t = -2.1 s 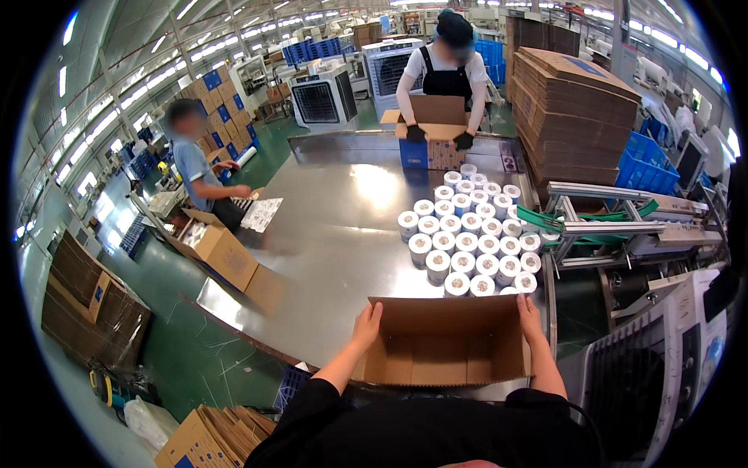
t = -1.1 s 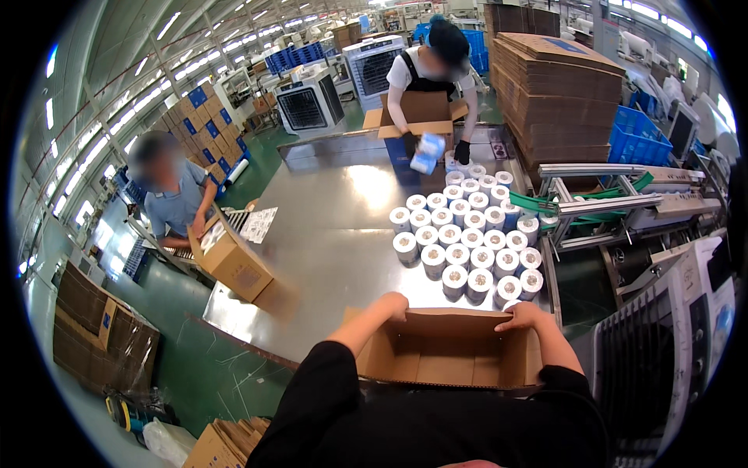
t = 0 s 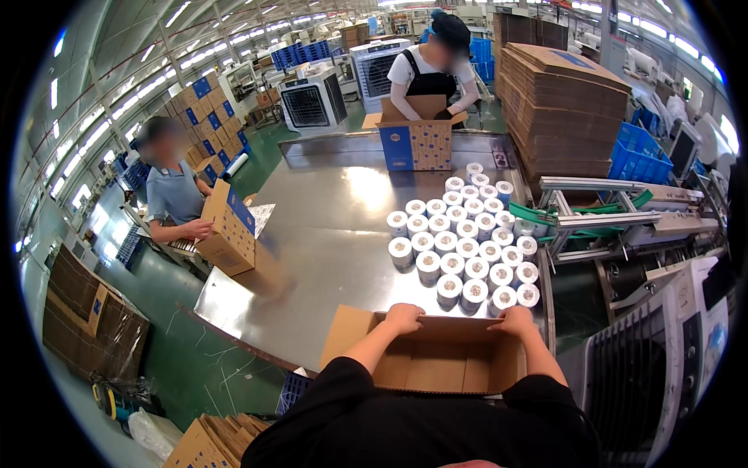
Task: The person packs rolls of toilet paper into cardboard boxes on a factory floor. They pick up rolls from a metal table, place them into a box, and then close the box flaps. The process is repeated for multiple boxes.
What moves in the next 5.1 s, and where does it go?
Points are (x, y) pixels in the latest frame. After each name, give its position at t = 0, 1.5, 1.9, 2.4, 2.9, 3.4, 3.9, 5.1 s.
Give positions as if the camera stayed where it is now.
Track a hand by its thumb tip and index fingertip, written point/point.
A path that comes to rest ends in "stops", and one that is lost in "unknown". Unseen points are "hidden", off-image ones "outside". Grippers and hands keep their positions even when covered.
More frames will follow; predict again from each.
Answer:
brown cardboard box with blue print: (435, 351) (386, 347) stops
pair of wrapped toilet rolls: (451, 278) (448, 279) (439, 249) (386, 334) (366, 340) (366, 340) hidden hidden
pair of wrapped toilet rolls: (505, 304) (502, 316) (523, 301) (442, 346) (393, 338) (393, 327) stops
pair of wrapped toilet rolls: (415, 257) (415, 257) (415, 257) (415, 257) (415, 257) (406, 264) (382, 274) (399, 346)
pair of wrapped toilet rolls: (476, 282) (476, 282) (476, 282) (476, 282) (476, 282) (485, 304) (509, 286) (429, 348)
pair of wrapped toilet rolls: hidden (476, 265) (476, 265) (476, 265) (476, 265) (476, 265) (476, 265) (449, 273)
left hand: (420, 325)/(422, 315) (444, 290)/(452, 282) (431, 248)/(432, 238) (388, 344)/(390, 338) (409, 273)/(410, 274) (415, 268)/(407, 262) (379, 259)/(385, 258) (441, 278)/(449, 267)
right hand: (489, 331)/(502, 322) (509, 329)/(503, 308) (533, 313)/(533, 295) (460, 360)/(450, 337) (371, 354)/(368, 349) (478, 310)/(494, 297) (512, 290)/(523, 280) (531, 321)/(547, 320)

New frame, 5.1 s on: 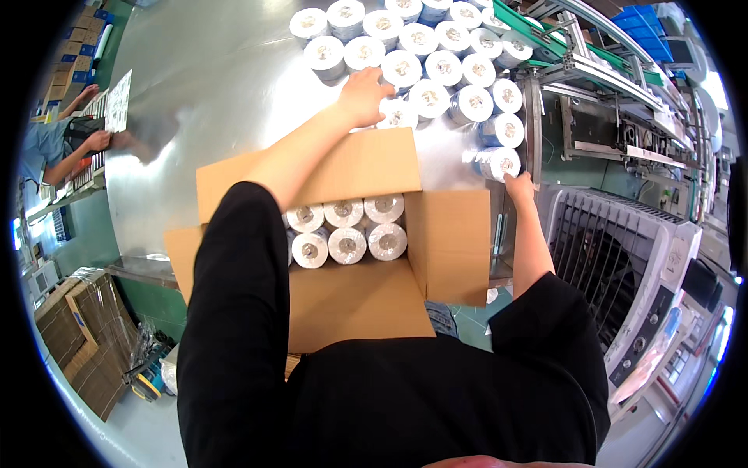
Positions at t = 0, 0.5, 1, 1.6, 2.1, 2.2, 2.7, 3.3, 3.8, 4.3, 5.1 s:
pair of wrapped toilet rolls: (389, 103) (389, 105) (291, 204) (251, 249) (290, 246) stops
pair of wrapped toilet rolls: (503, 146) (492, 136) (529, 137) (273, 260) hidden hidden hidden (319, 233) stops
pair of wrapped toilet rolls: (345, 56) (345, 56) (345, 56) (345, 56) (345, 56) (334, 58) (334, 70) (361, 251) (320, 240) (369, 234) (369, 234)
pair of wrapped toilet rolls: (476, 88) (476, 88) (476, 88) (476, 88) (476, 88) (476, 88) (433, 92) (477, 94) (363, 250) (414, 233) (414, 233)
pair of wrapped toilet rolls: hidden hidden hidden hidden hidden hidden hidden hidden (377, 56) (377, 56) (383, 78)
left hand: (380, 117)/(390, 97) (395, 118)/(398, 103) (242, 188)/(253, 168) (254, 266)/(255, 256) (321, 76)/(305, 58) (341, 66)/(322, 49) (343, 69)/(331, 63) (310, 251)/(319, 234) (321, 259)/(330, 241) (364, 158)/(372, 144) (380, 86)/(389, 80)
right hand: (505, 171)/(523, 170) (480, 156)/(505, 134) (539, 158)/(562, 148) (294, 269)/(286, 230) (423, 133)/(433, 118) (441, 127)/(458, 110) (432, 109)/(439, 79) (495, 112)/(516, 86) (380, 261)/(366, 231) (413, 232)/(412, 214) (458, 141)/(462, 112)

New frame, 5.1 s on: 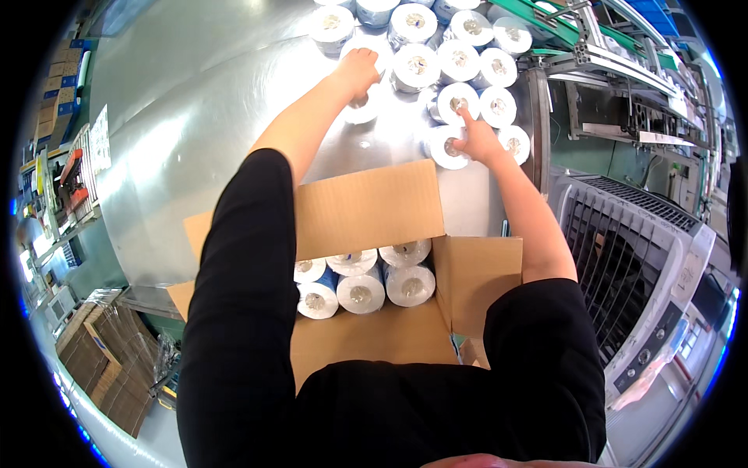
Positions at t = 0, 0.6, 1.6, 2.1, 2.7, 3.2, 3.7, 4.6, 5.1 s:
pair of wrapped toilet rolls: (362, 84) (289, 340) (247, 314) stops
pair of wrapped toilet rolls: (452, 125) (552, 130) (303, 299) (298, 301) (303, 294) stops
pair of wrapped toilet rolls: hidden (432, 75) (432, 75) (432, 75) (428, 78) (431, 100) (343, 339) (352, 276) (350, 289)
pair of wrapped toilet rolls: (505, 125) hidden (507, 150) (499, 138) (456, 189) (454, 189) (554, 171) (412, 276) (413, 286)
left hand: (361, 92)/(371, 84) (261, 325)/(267, 302) (302, 291)/(302, 258) (300, 293)/(298, 259) (421, 93)/(402, 73) (429, 99)/(410, 92) (315, 320)/(323, 296) (362, 300)/(368, 281) (220, 318)/(195, 309)
right hand: (456, 146)/(459, 112) (572, 168)/(598, 141) (512, 147)/(519, 133) (505, 152)/(499, 118) (454, 201)/(467, 175) (452, 200)/(460, 176) (547, 182)/(575, 166) (415, 282)/(412, 254) (461, 263)/(479, 260)

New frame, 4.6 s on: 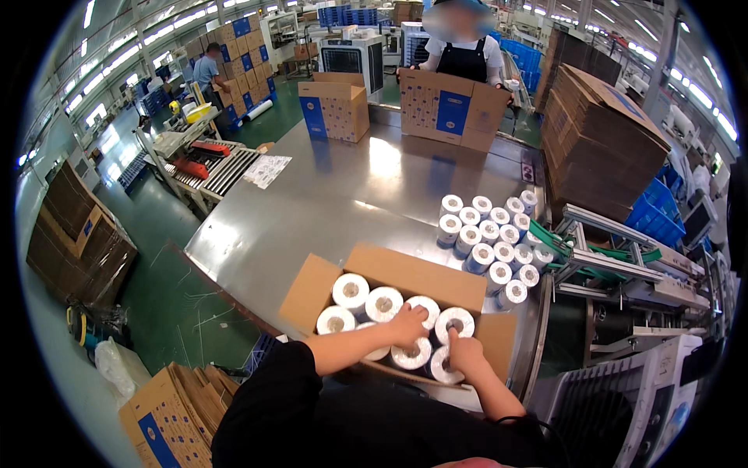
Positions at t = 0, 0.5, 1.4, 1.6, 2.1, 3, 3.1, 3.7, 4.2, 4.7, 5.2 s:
brown cardboard box with blue print: (397, 322) (397, 322) (406, 319) (371, 308) (284, 214) (255, 173) stops
brown cardboard box with blue print: (164, 424) (164, 424) (164, 424) (164, 424) (164, 424) (148, 434) (148, 435) (124, 436) (184, 332) (420, 347) (462, 350)
left hand: (412, 350)/(422, 339) (314, 301)/(298, 286) (414, 294)/(407, 276) (411, 355)/(403, 319) (298, 244)/(289, 219) (178, 383)/(171, 377) (178, 382)/(172, 376) (156, 381)/(150, 374) (216, 354)/(228, 339) (321, 294)/(322, 271) (338, 327)/(348, 319)
right hand: (448, 357)/(454, 335) (486, 324)/(495, 332) (453, 338)/(461, 329) (425, 328)/(422, 326) (392, 356)/(387, 359) (400, 373)/(404, 365) (399, 374)/(403, 366) (393, 374)/(395, 365) (422, 342)/(437, 301) (493, 369)/(511, 362) (475, 342)/(500, 341)

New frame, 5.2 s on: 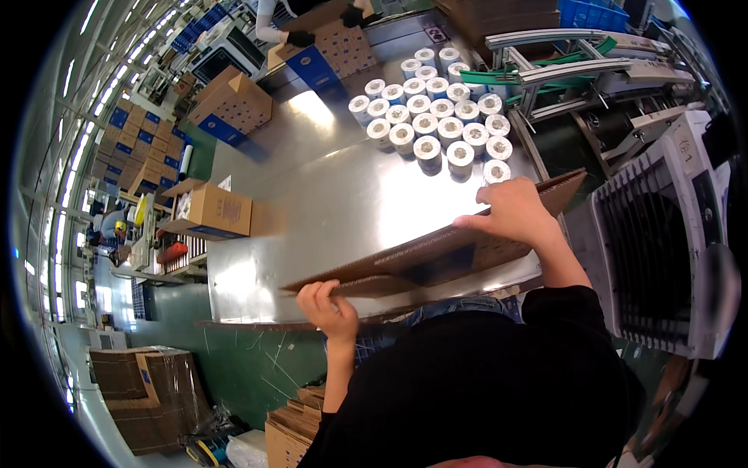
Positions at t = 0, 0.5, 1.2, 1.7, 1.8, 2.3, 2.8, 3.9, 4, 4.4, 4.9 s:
brown cardboard box with blue print: (432, 252) (447, 249) (470, 206) (424, 226) (427, 228) (426, 237) (422, 249) (419, 254) (417, 254) (419, 256) (407, 269)
left hand: (331, 293)/(332, 281) (323, 303)/(321, 308) (403, 290)/(409, 279) (419, 232)/(414, 251) (425, 233)/(420, 248) (421, 177)/(421, 161) (451, 217)/(436, 187) (432, 210)/(426, 197) (431, 208)/(424, 195) (428, 201)/(424, 192) (359, 214)/(344, 209)
right hand: (461, 225)/(491, 207) (544, 216)/(560, 214) (460, 178)/(455, 199) (480, 150)/(475, 174) (501, 144)/(506, 172) (462, 236)/(484, 248) (455, 288)/(464, 279) (435, 187)/(446, 190) (435, 185)/(445, 188) (434, 180)/(446, 182) (430, 192)/(439, 193)

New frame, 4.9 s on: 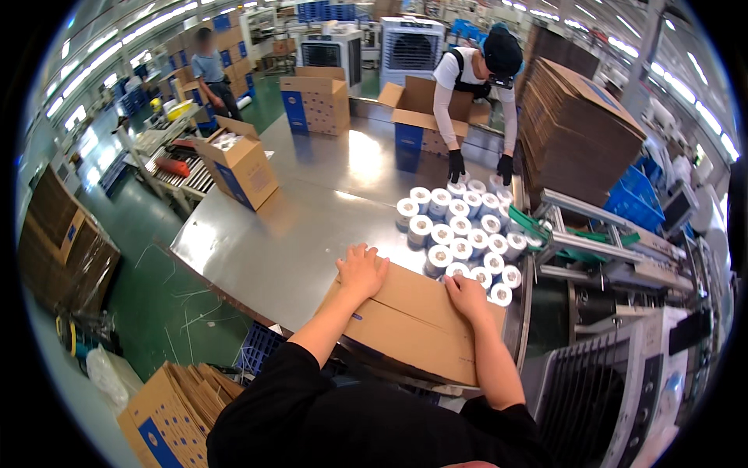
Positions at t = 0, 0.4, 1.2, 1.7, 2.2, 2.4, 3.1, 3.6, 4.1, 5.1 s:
brown cardboard box with blue print: (409, 322) (368, 302) (419, 308) (420, 297) (425, 320) (417, 320) (401, 317) (394, 335) (397, 329) (387, 343)
left hand: (385, 262)/(373, 250) (311, 237)/(312, 233) (360, 299)/(361, 300) (345, 288)/(349, 266) (350, 292)/(344, 279) (349, 300)/(352, 293) (435, 273)/(419, 271) (397, 301)/(394, 303) (400, 281)/(396, 280) (410, 288)/(410, 280)
right hand: (448, 279)/(452, 285) (461, 322)/(477, 327) (377, 287)/(383, 286) (492, 322)/(517, 309) (495, 371)/(508, 359) (474, 355)/(482, 351) (462, 360)/(466, 349) (449, 353)/(457, 345) (450, 345)/(459, 343) (474, 346)/(478, 347)

